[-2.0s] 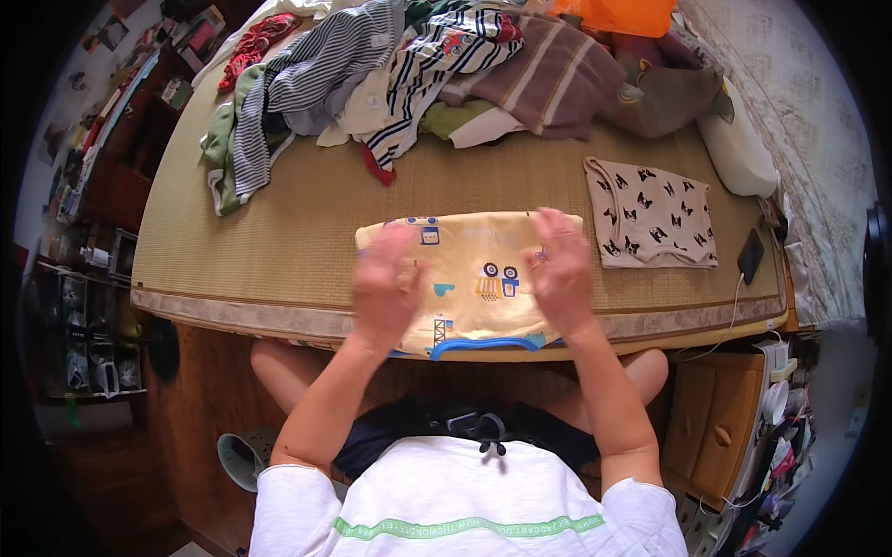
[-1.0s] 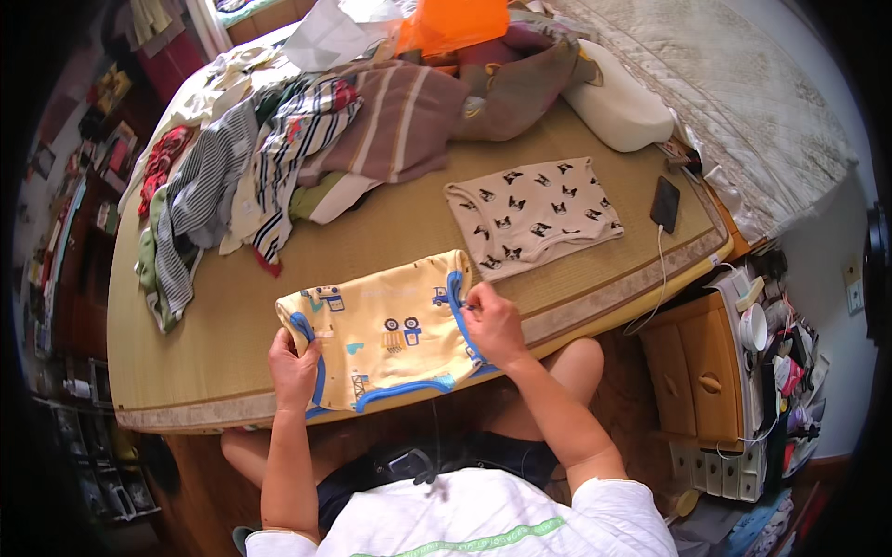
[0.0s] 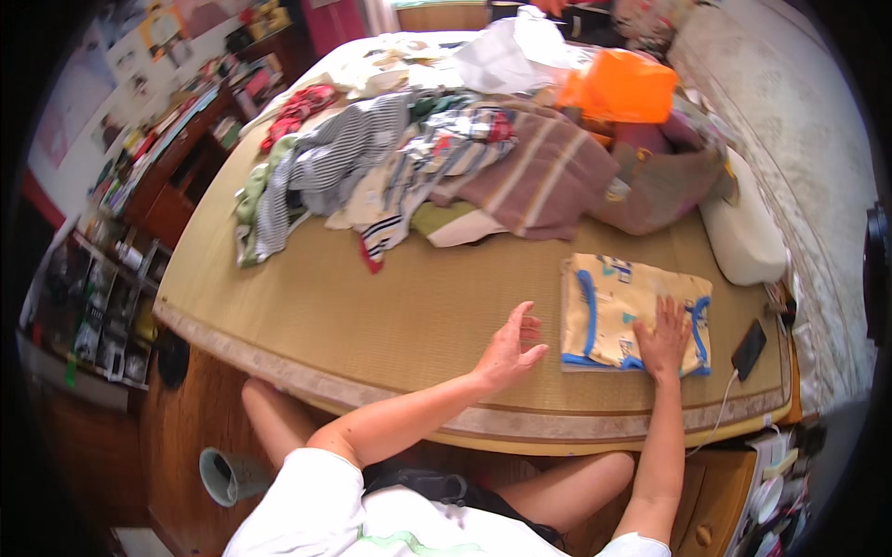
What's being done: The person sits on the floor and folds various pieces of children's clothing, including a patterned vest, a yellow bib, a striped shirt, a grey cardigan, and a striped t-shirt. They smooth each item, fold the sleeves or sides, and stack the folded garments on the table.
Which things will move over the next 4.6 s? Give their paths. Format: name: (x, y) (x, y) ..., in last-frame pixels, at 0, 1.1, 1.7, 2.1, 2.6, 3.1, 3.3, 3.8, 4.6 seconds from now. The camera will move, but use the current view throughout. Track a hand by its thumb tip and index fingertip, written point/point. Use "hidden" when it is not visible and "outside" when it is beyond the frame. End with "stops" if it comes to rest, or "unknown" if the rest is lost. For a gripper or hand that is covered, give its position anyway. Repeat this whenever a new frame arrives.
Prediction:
black and white striped long-sleeve shirt: (339, 153) (332, 167) (357, 248) (358, 240) (326, 390) (300, 398) (267, 404) (374, 331) (429, 341)
left hand: (543, 347)/(527, 303) (349, 214)/(351, 206) (370, 420)/(377, 405) (339, 304)/(328, 295) (267, 394)/(263, 391) (221, 403)/(212, 386) (206, 399)/(202, 384) (256, 251)/(242, 218) (345, 413)/(341, 393)
right hand: (638, 327)/(663, 300) (561, 382)/(573, 369) (552, 384)/(562, 370) (434, 354)/(426, 331) (363, 477)/(362, 456) (379, 291)/(374, 288) (442, 334)/(435, 320) (627, 274)/(644, 248) (492, 452)/(495, 439)

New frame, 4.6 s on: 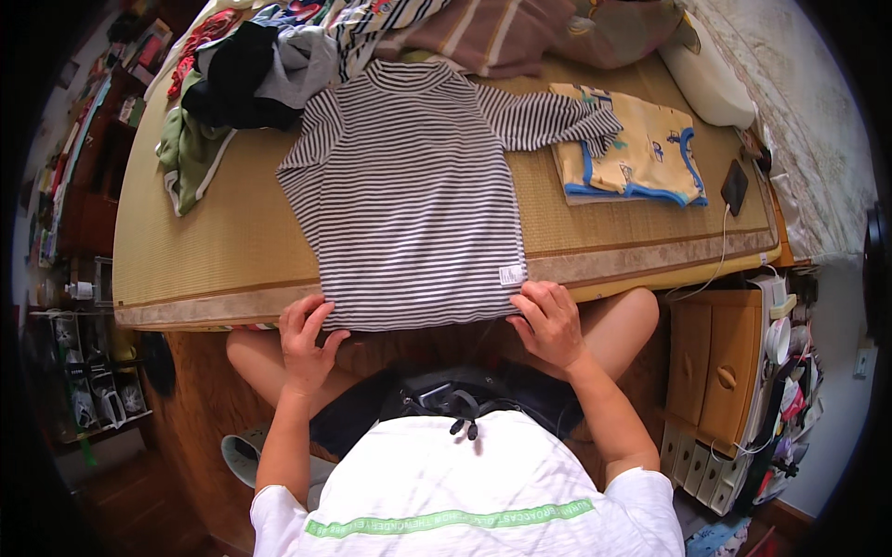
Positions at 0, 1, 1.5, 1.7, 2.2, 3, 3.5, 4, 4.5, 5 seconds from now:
left hand: (340, 329)/(330, 306) (302, 292)/(295, 279) (298, 277)/(293, 271) (298, 277)/(293, 271) (297, 277)/(293, 270) (300, 189)/(288, 192) (322, 204)/(320, 185) (300, 152)/(330, 164) (306, 172)/(308, 177) (236, 198)/(241, 207)
right hand: (515, 318)/(517, 300) (523, 290)/(529, 286) (547, 291)/(543, 294) (544, 291)/(541, 294) (534, 295)/(531, 297) (603, 108)/(613, 137) (632, 125)/(627, 114) (472, 131)/(484, 120) (497, 126)/(510, 109) (446, 190)/(458, 149)

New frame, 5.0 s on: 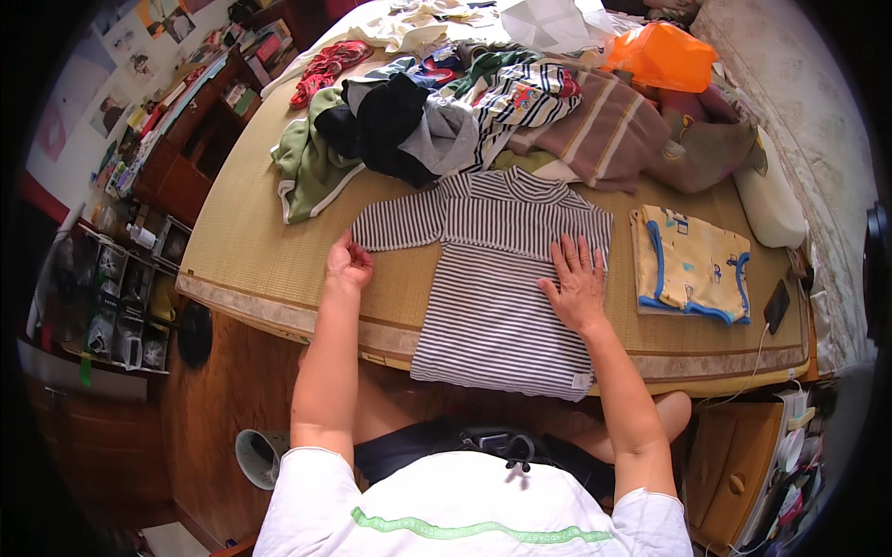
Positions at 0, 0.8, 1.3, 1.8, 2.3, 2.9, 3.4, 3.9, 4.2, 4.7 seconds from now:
black and white striped long-sleeve shirt: (513, 285) (523, 285) (518, 286) (517, 290) (518, 293) (521, 359) (523, 301) (513, 297) (408, 285) (266, 266)
left hand: (349, 226)/(352, 236) (461, 215)/(453, 208) (462, 217)/(443, 204) (454, 276)/(442, 248) (409, 362)/(410, 363) (382, 402)/(396, 389) (435, 250)/(434, 239) (452, 286)/(429, 285) (337, 263)/(324, 264) (381, 158)/(360, 142)
right hand: (543, 280)/(559, 246) (607, 267)/(619, 258) (607, 241)/(616, 221) (597, 302)/(610, 277) (592, 390)/(587, 374) (606, 435)/(606, 428) (618, 266)/(624, 264) (565, 299)/(585, 265) (591, 309)/(606, 288) (592, 313)/(600, 293)

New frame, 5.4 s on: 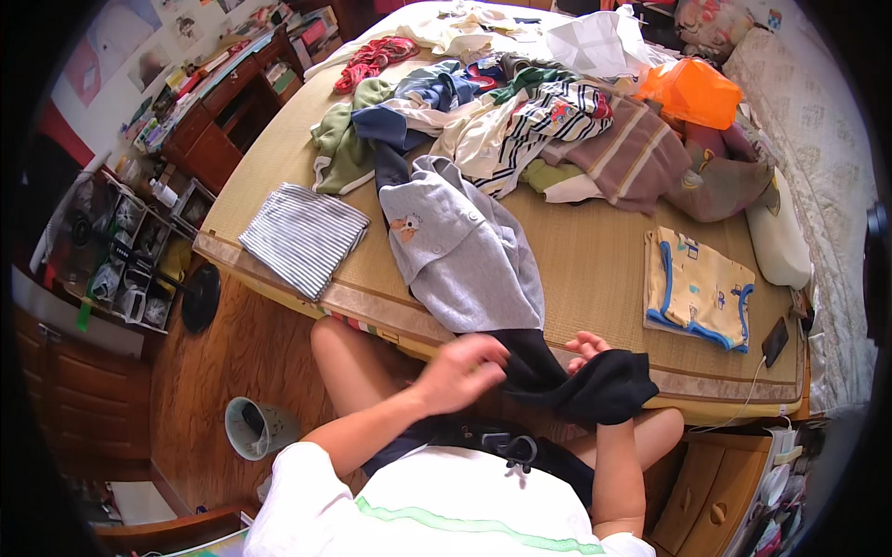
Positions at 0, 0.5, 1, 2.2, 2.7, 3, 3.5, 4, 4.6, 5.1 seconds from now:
grey cardigan with black sleeves: (463, 253) (436, 249) (471, 420) (482, 421) (454, 335) (503, 306) (627, 338) (537, 393) (525, 276) (527, 277)
left hand: (490, 369)/(493, 354) (383, 229)/(381, 208) (443, 519)/(493, 485) (386, 377)/(388, 381) (349, 203)/(353, 206) (303, 171)/(286, 159) (464, 306)/(468, 306) (259, 239)/(265, 229) (433, 367)/(410, 339) (437, 349)/(428, 322)
right hand: (584, 342)/(579, 334) (622, 359)/(623, 346) (480, 376)/(470, 363) (630, 373)/(619, 369) (544, 336)/(546, 329) (790, 243)/(794, 238) (860, 252)/(862, 242) (827, 352)/(837, 342) (581, 389)/(601, 371) (618, 373)/(614, 354)

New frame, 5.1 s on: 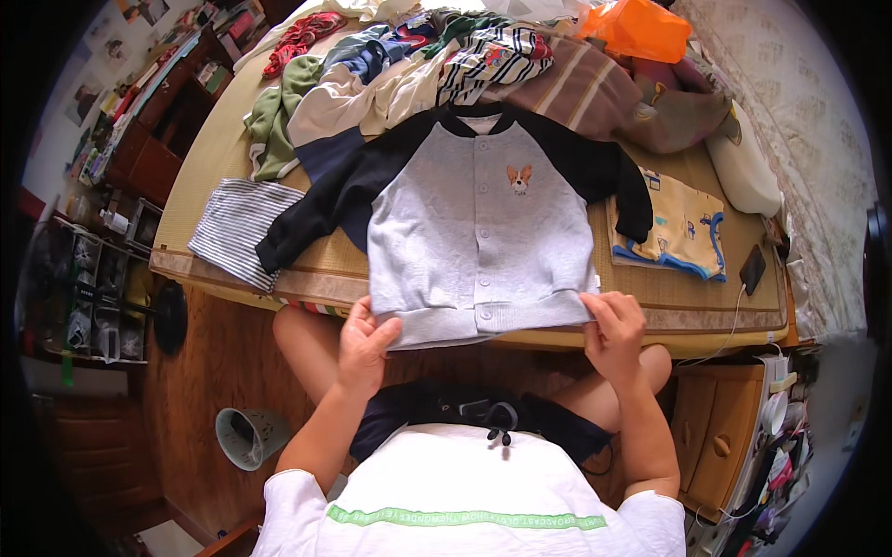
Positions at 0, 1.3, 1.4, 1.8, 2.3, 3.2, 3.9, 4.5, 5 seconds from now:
grey cardigan with black sleeves: (479, 230) (482, 255) (482, 256) (481, 258) (481, 273) (484, 254) (487, 245) (480, 250) (484, 255)
left hand: (397, 320)/(384, 293) (462, 170)/(459, 158) (458, 180)/(455, 171) (472, 185)/(466, 178) (467, 231)/(456, 201) (468, 191)/(440, 155) (451, 323)/(456, 310) (480, 333)/(486, 314) (530, 227)/(533, 187)
right hand: (593, 317)/(585, 298) (517, 178)/(515, 166) (514, 187)/(519, 177) (520, 204)/(522, 193) (517, 240)/(518, 212) (514, 310)/(491, 304) (557, 469)/(532, 443) (618, 256)/(644, 236) (727, 162)/(719, 165)

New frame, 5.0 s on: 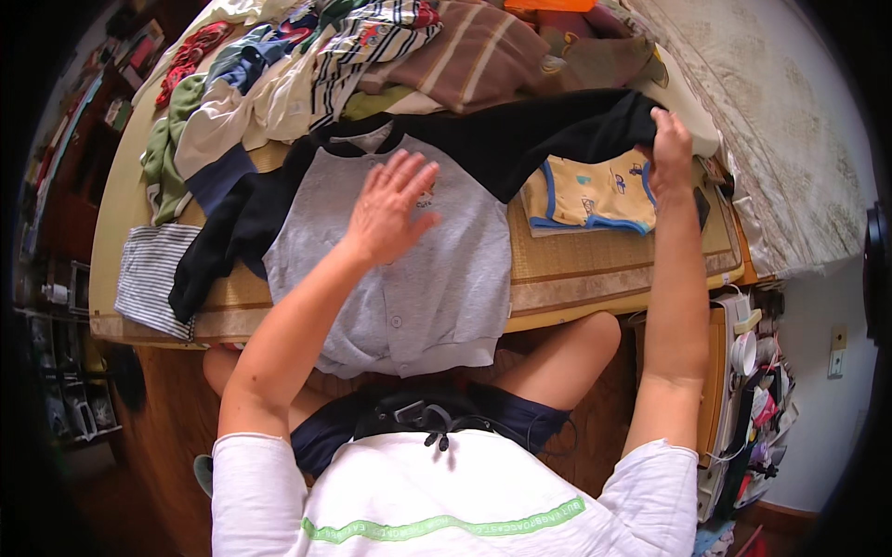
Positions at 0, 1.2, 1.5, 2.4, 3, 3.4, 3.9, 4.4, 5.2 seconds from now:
left hand: (433, 211)/(430, 167) (466, 309)/(462, 309) (473, 309)/(465, 311) (464, 308)/(464, 312) (361, 213)/(354, 185) (300, 206)/(295, 198) (195, 296)/(186, 309) (97, 182)/(108, 169) (339, 217)/(324, 180)
right hand: (656, 106)/(646, 111) (480, 344)/(485, 338) (459, 343)/(468, 327) (470, 317)/(468, 323) (497, 287)/(500, 280) (390, 179)/(399, 139) (379, 212)/(380, 169) (372, 200)/(375, 173) (464, 177)/(477, 151)

